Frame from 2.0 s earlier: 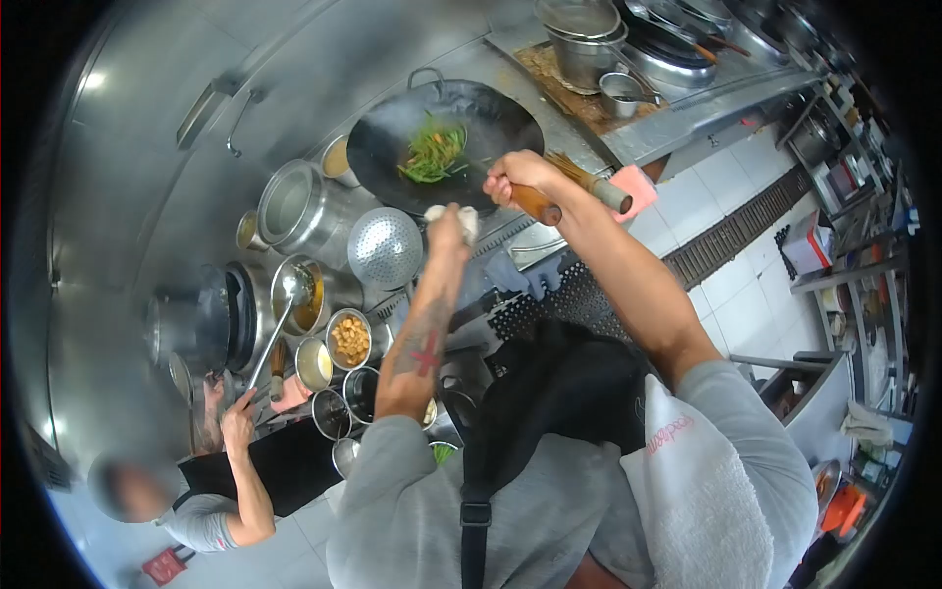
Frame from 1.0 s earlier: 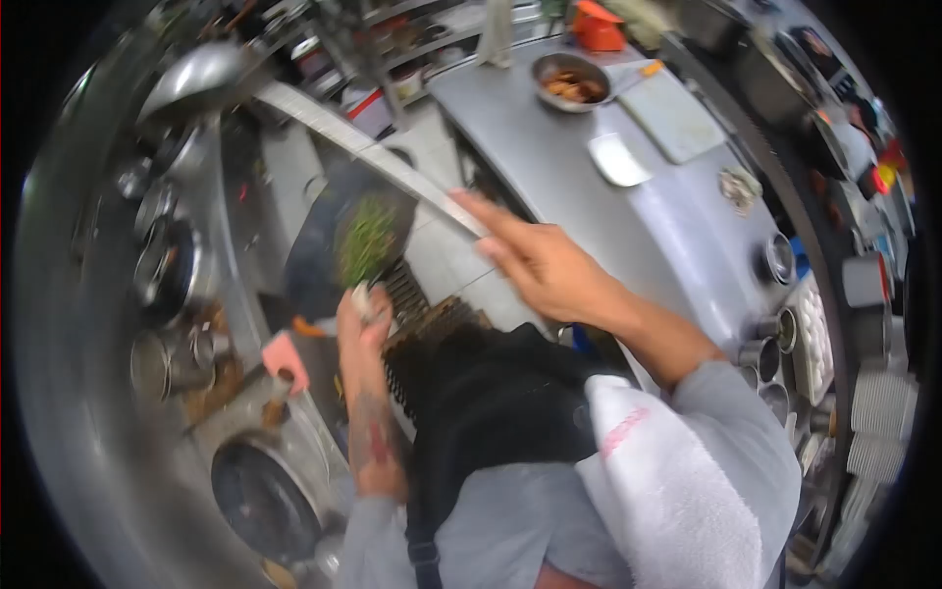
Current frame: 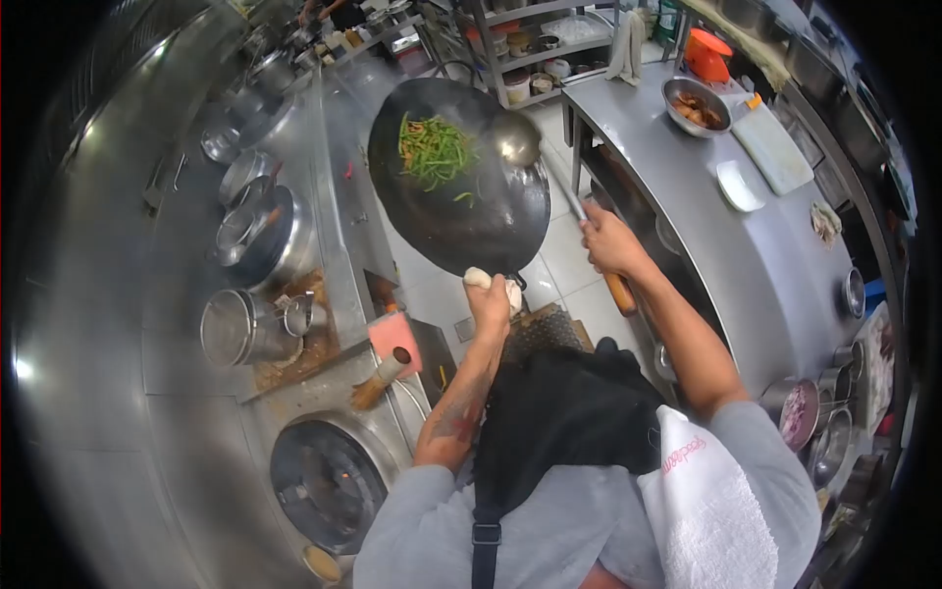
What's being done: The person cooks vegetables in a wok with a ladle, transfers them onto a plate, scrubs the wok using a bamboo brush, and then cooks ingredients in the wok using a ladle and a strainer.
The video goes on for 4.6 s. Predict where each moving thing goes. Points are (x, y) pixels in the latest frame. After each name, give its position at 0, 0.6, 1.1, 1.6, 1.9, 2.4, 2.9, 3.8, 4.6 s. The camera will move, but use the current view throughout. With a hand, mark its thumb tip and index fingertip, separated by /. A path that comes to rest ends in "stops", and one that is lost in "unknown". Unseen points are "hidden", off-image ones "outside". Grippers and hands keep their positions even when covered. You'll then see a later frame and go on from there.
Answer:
large black wok: (459, 177) (527, 259) (536, 266) (609, 239) (610, 248) (558, 245) (516, 211) (570, 235) (722, 125)
steel ladle with wooden handle: (564, 188) (582, 249) (594, 288) (761, 260) (778, 235) (745, 199) (621, 245) (683, 239) (805, 202)
small off-white cloth: (497, 286) (516, 327) (509, 346) (548, 328) (543, 332) (520, 309) (524, 262) (519, 317) (673, 199)
left hand: (498, 268)/(485, 258) (511, 306)/(522, 316) (510, 324)/(518, 336) (555, 308)/(567, 322) (549, 311)/(562, 326) (519, 287)/(533, 296) (524, 237)/(527, 246) (526, 293)/(536, 305) (678, 182)/(682, 190)
right hand: (583, 219)/(580, 205) (612, 287)/(605, 267) (618, 315)/(610, 302) (779, 281)/(770, 272) (777, 267)/(780, 252) (738, 290)/(753, 262) (642, 306)/(644, 279) (708, 266)/(699, 264) (807, 278)/(818, 250)

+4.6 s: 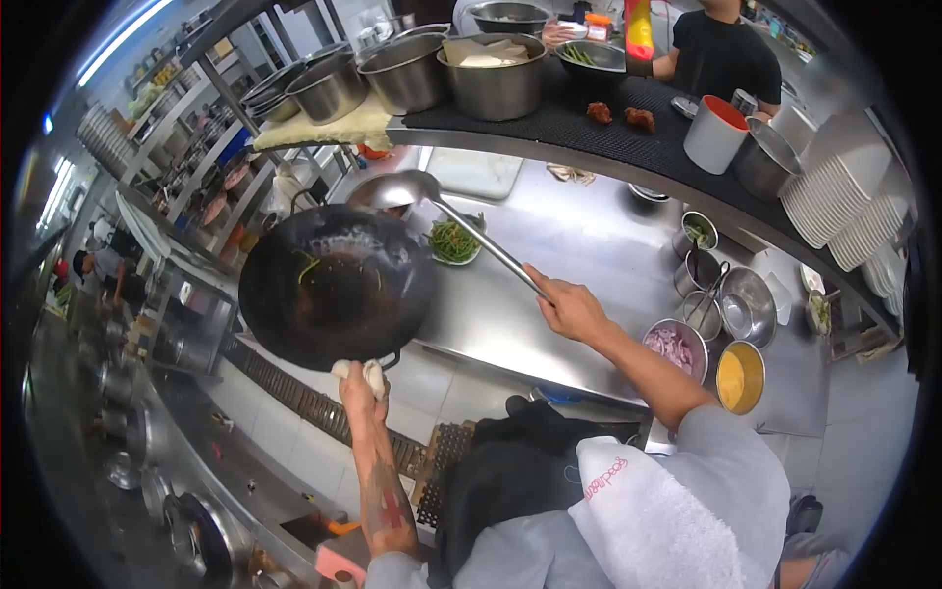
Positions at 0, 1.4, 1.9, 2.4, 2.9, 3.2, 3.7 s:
large black wok: (337, 287) (309, 256) (311, 346) (338, 543) outside outside outside
steel ladle with wooden handle: (478, 237) (477, 229) (423, 282) (337, 486) outside outside outside
small off-white cloth: (365, 375) (346, 329) (335, 442) (372, 578) outside outside outside
left hand: (358, 358)/(367, 358) (337, 312)/(341, 317) (318, 426)/(333, 426) unknown
right hand: (541, 298)/(530, 261) (543, 243)/(522, 226) (492, 315)/(477, 300) unknown

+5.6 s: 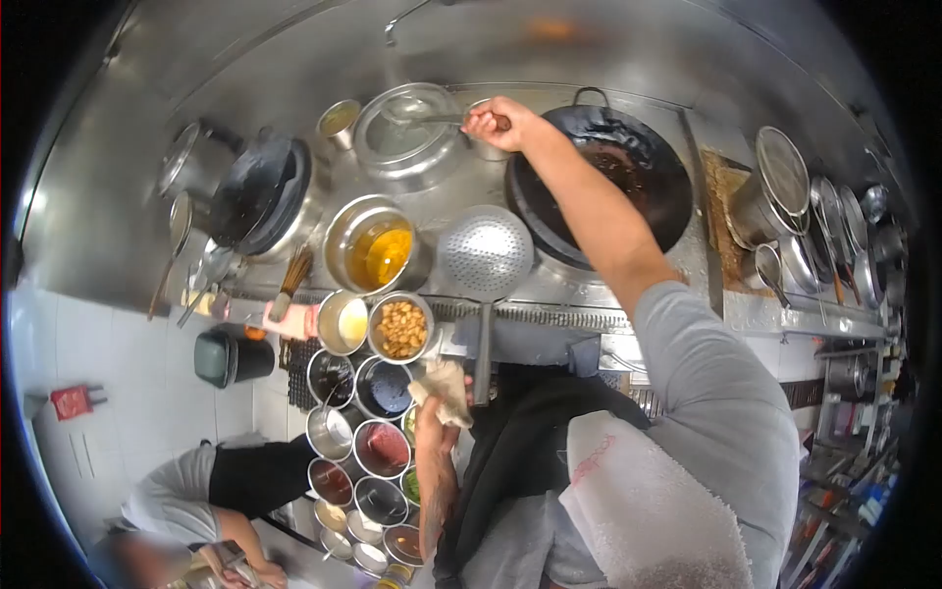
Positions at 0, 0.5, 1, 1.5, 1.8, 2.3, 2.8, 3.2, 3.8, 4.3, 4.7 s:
steel ladle with wooden handle: (442, 118) (456, 93) (470, 132) (726, 206) (738, 302) (731, 273) (722, 240) (500, 125) (489, 130) (763, 232) (709, 189)
small off-white cloth: (443, 390) (451, 396) (484, 396) (616, 270) (621, 281) (631, 302) (642, 325) (496, 400) (454, 418) (601, 392) (591, 389)
left hand: (440, 390)/(450, 368) (447, 395)/(458, 373) (483, 394)/(494, 373) (619, 254)/(623, 254) (684, 326)/(680, 321) (728, 395)/(725, 386) (654, 322)/(657, 313) (501, 400)/(510, 381) (454, 415)/(461, 394) (619, 386)/(616, 375) (607, 383)/(607, 374)
right hand: (469, 114)/(463, 124) (481, 127)/(487, 135) (492, 138)/(490, 147) (717, 253)/(722, 244) (710, 356)/(713, 346) (677, 390)/(681, 383) (695, 341)/(699, 312) (546, 174)/(550, 172) (517, 135)/(510, 140) (783, 268)/(782, 271) (730, 258)/(723, 253)

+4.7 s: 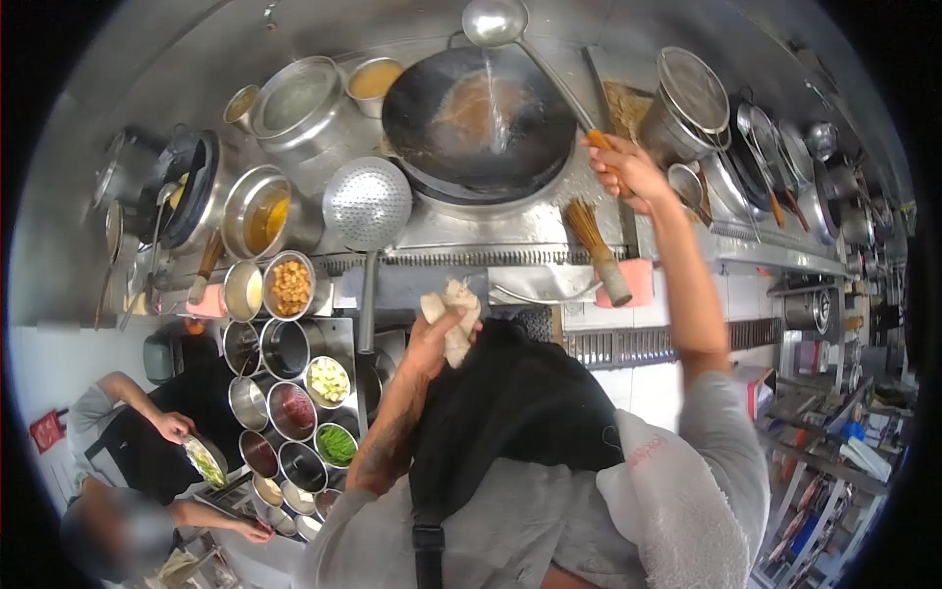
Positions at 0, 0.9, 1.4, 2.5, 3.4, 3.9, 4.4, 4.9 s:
steel ladle with wooden handle: (556, 85) (330, 80) (555, 126) (453, 169) (429, 107) (483, 127) (623, 247) (623, 262)
small off-white cloth: (453, 317) (368, 332) (407, 271) (413, 288) (413, 288) (413, 288) (413, 288) (410, 275)
bamboo wok brush: (598, 252) (598, 252) (598, 252) (508, 124) (624, 118) (782, 81) (674, 257) (657, 191)
left hand: (461, 306)/(468, 298) (359, 324)/(373, 305) (424, 271)/(399, 272) (427, 196)/(416, 207) (369, 90)/(367, 77) (471, 225)/(463, 238) (639, 309)/(636, 320) (465, 290)/(446, 285)
right hand: (596, 154)/(589, 152) (338, 75)/(333, 89) (579, 146)/(584, 153) (544, 122)/(547, 113) (655, 148)/(663, 134) (821, 142)/(802, 109) (697, 278)/(690, 265) (654, 232)/(672, 203)

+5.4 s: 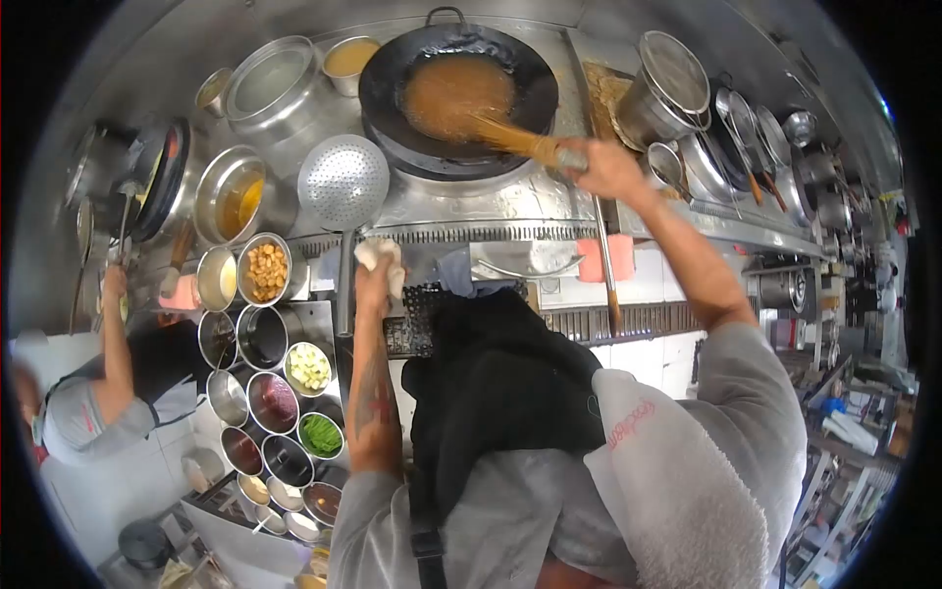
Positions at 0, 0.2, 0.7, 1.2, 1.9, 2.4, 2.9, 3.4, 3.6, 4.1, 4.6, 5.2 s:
large black wok: (458, 93) (458, 93) (458, 97) (456, 96) (438, 91) (432, 99) (450, 83) (431, 97) (438, 117) (462, 93) stops
steel ladle with wooden handle: (602, 243) (602, 243) (602, 243) (602, 243) (602, 243) (602, 243) (602, 243) (602, 243) (602, 243) (598, 227) (453, 32) (270, 51)
small off-white cloth: (381, 262) (382, 283) (460, 174) (449, 166) (412, 163) (357, 142) (364, 118) (341, 167) (367, 186) (454, 183) (411, 254) (306, 317)
bamboo wok brush: (527, 144) (523, 118) (437, 81) (418, 71) (485, 67) (576, 125) (514, 143) (543, 159) (602, 169) (575, 207) stops
left hand: (389, 252)/(391, 247) (378, 267)/(385, 249) (459, 141)/(468, 147) (458, 145)/(462, 150) (420, 140)/(425, 147) (384, 127)/(385, 137) (437, 108)/(425, 116) (406, 161)/(393, 161) (423, 160)/(427, 172) (464, 156)/(476, 162) (393, 248)/(406, 230) (285, 308)/(291, 288)
right hand: (571, 168)/(562, 139) (562, 102)/(549, 94) (445, 84)/(458, 88) (431, 86)/(436, 84) (481, 85)/(484, 80) (598, 143)/(601, 146) (561, 182)/(552, 161) (564, 195)/(566, 186) (628, 191)/(626, 183) (608, 304)/(612, 300) (482, 84)/(493, 76) (292, 34)/(293, 39)

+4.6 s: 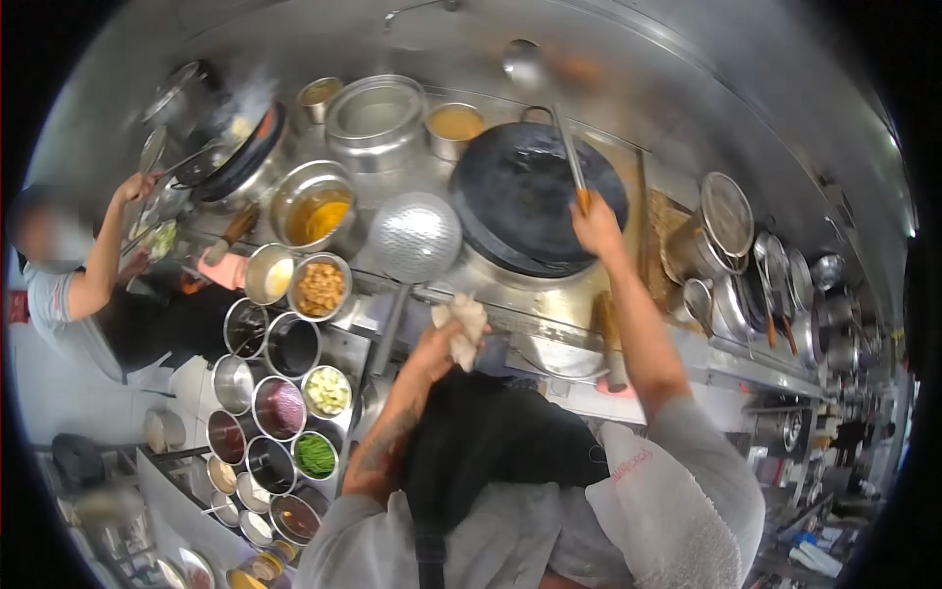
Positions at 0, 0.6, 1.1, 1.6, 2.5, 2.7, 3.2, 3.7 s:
steel ladle with wooden handle: (562, 143) (403, 92) (426, 97) (437, 70) (478, 76) (554, 64) (485, 78) (414, 102)
small off-white cloth: (462, 325) (340, 335) (345, 336) (342, 345) (373, 348) (383, 347) (363, 339) (354, 341)
left hand: (460, 318)/(474, 305) (341, 332)/(351, 316) (345, 332)/(357, 318) (342, 343)/(352, 327) (373, 348)/(382, 333) (384, 346)/(394, 333) (359, 336)/(369, 323) (354, 339)/(365, 323)
right hand: (574, 199)/(584, 195) (429, 86)/(428, 92) (446, 128)/(442, 131) (446, 81)/(436, 83) (499, 74)/(506, 80) (554, 76)/(554, 82) (444, 126)/(446, 123) (433, 94)/(439, 98)

